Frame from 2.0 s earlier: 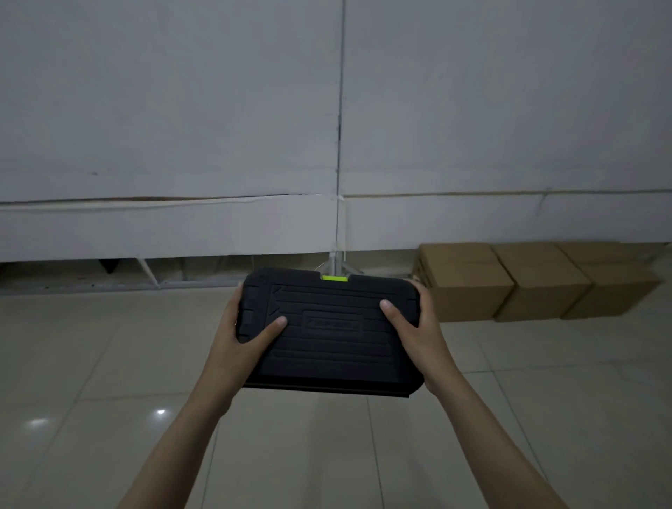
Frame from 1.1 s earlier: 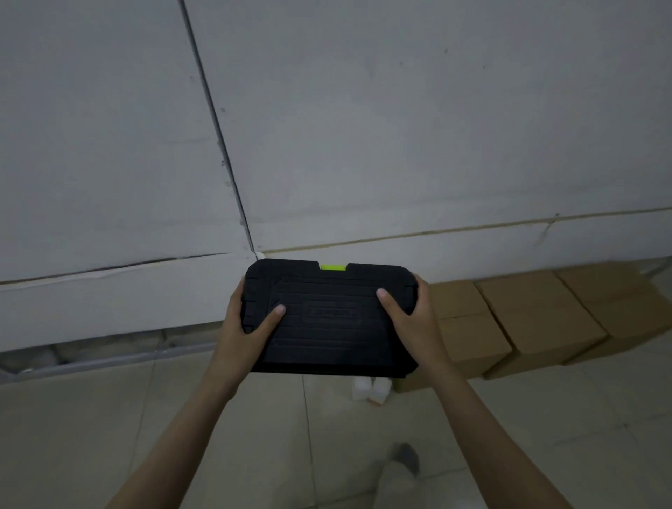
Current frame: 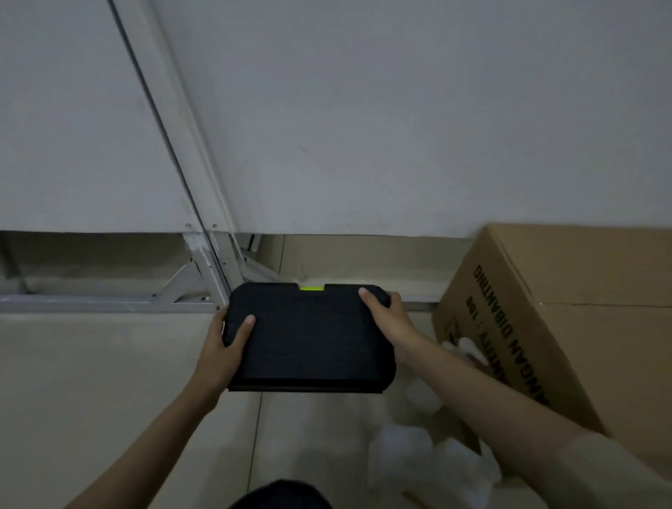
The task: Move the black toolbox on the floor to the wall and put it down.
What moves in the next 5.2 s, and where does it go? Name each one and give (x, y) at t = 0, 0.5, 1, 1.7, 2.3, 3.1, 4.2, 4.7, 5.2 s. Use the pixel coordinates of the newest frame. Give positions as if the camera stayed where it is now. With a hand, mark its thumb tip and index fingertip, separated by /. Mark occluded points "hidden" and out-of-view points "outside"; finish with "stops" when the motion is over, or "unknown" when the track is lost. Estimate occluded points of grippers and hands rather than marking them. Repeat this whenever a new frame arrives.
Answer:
black toolbox with green latch: (311, 337) (311, 384) (305, 380) stops
white pump bottle with grey collar: (439, 383) (439, 383) (439, 383) (454, 310) (438, 301) (434, 290) stops
white pump bottle with yellow residue: (462, 472) (462, 472) (462, 472) (462, 472) (462, 472) (444, 418) (449, 316) (441, 316) (446, 313)
white pump bottle: (401, 457) (401, 457) (401, 457) (401, 457) (401, 457) (393, 460) (440, 361) (449, 354) (454, 356)
left hand: (252, 316)/(238, 304) (262, 369)/(247, 361) (363, 351)/(372, 329) (448, 326)/(436, 291) (443, 311)/(426, 268) outside/(430, 431) (459, 385)/(444, 324) (451, 378)/(422, 316) (437, 299)/(469, 310)
right hand: (362, 288)/(371, 297) (353, 334)/(355, 349) (411, 341)/(404, 314) (466, 323)/(463, 310) (454, 434)/(445, 407) (437, 425)/(454, 381) (460, 403)/(459, 375) (444, 413)/(448, 371) (436, 403)/(447, 369)

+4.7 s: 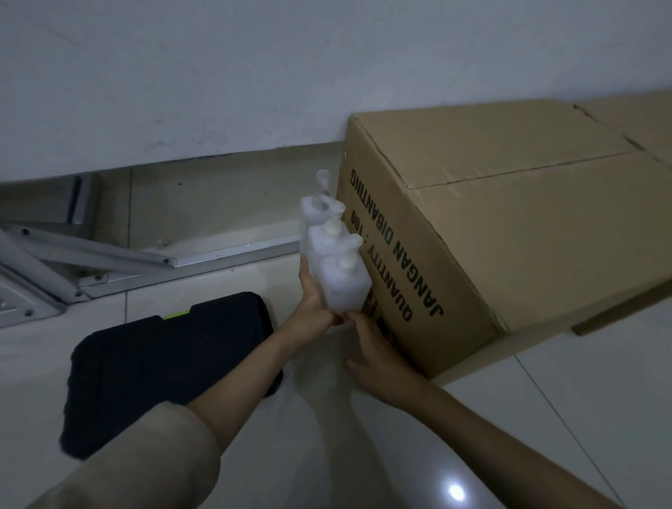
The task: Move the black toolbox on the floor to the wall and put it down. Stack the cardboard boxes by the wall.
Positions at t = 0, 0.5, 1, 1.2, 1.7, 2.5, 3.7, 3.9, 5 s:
black toolbox with green latch: (168, 367) (168, 367) (177, 366) (185, 365) (239, 335) (260, 324) (300, 309) stops
left hand: (346, 308)/(304, 249) (310, 222)/(349, 225) (241, 357)/(233, 306) (175, 425)/(164, 335) (248, 384)/(236, 333) (273, 391)/(233, 308) (507, 127)/(535, 132) (633, 216)/(618, 195) outside
right hand: (342, 349)/(341, 302) (334, 341)/(342, 300) (266, 367)/(266, 314) (246, 403)/(206, 351) (280, 328)/(270, 301) (284, 399)/(275, 323) (614, 163)/(580, 148) outside/(630, 219) outside

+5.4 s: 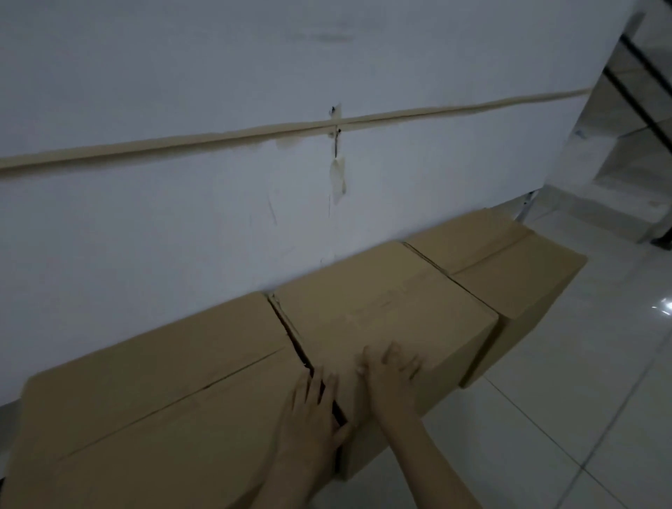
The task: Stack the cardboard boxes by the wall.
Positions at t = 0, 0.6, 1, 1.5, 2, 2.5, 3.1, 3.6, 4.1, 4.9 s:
cardboard box with clear tape: (378, 331) (379, 330) (407, 336) (447, 350) (513, 310) (308, 306) outside outside outside hidden
left hand: (358, 412)/(335, 380) (354, 350)/(324, 329) (364, 357)/(338, 335) (401, 363)/(341, 332) (419, 300)/(337, 244) outside outside outside outside (452, 393)/(463, 382)
right hand: (356, 364)/(367, 345) (430, 300)/(453, 287) (455, 308)/(482, 292) (490, 308)/(509, 294) (583, 237)/(588, 230) (540, 138)/(517, 141) (296, 348)/(355, 243) (256, 412)/(356, 289) (245, 392)/(342, 282) (510, 374)/(511, 344)

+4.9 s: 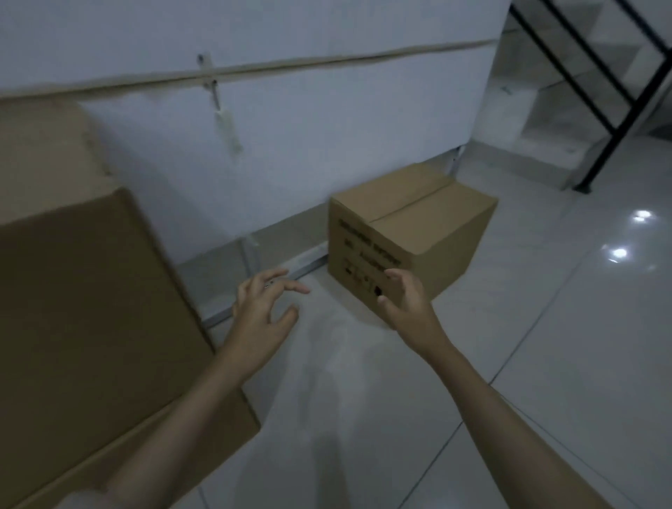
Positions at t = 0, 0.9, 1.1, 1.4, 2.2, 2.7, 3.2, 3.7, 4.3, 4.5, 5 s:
cardboard box with brown taped seam: (412, 236) (412, 236) (397, 236) (395, 237) (401, 166) outside hidden hidden outside outside outside
left hand: (299, 306)/(313, 298) (392, 205)/(368, 217) (395, 217)/(369, 228) (398, 216)/(371, 222) (390, 88)/(356, 93) unknown
right hand: (381, 296)/(386, 271) (465, 186)/(466, 183) (467, 188)/(470, 179) (463, 196)/(473, 191) (516, 83)/(524, 79) outside unknown

